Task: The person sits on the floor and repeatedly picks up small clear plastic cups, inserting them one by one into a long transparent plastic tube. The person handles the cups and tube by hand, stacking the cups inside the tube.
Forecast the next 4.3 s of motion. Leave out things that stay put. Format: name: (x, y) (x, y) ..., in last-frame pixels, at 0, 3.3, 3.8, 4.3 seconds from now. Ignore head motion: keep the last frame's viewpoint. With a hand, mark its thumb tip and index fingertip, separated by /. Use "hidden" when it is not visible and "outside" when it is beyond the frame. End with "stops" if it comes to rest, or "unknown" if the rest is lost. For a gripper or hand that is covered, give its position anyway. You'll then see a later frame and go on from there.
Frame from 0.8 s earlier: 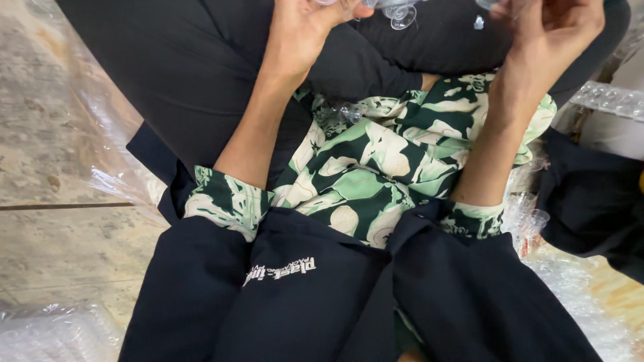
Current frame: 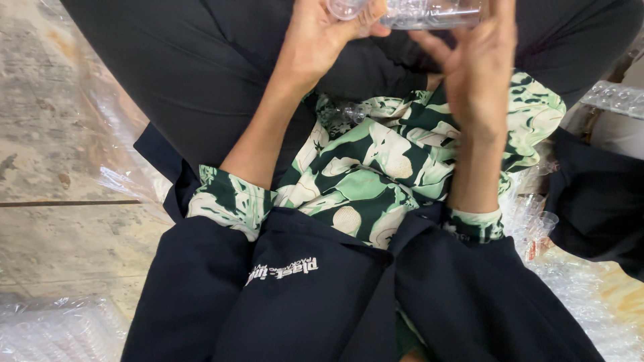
stack of clear plastic cups: (413, 10) outside (476, 28) (504, 75)
left hand: (379, 8)/(381, 6) outside (336, 30)/outside (397, 81)/(431, 32)
right hand: (445, 29)/(461, 2) outside (568, 49)/outside (549, 110)/(610, 64)

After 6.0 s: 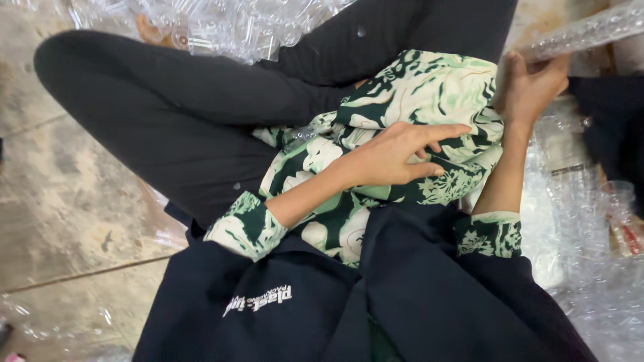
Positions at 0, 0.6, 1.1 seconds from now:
left hand: (443, 173)/(477, 123) (301, 60)/(303, 45) (197, 24)/outside
right hand: (512, 53)/(550, 31) outside unknown

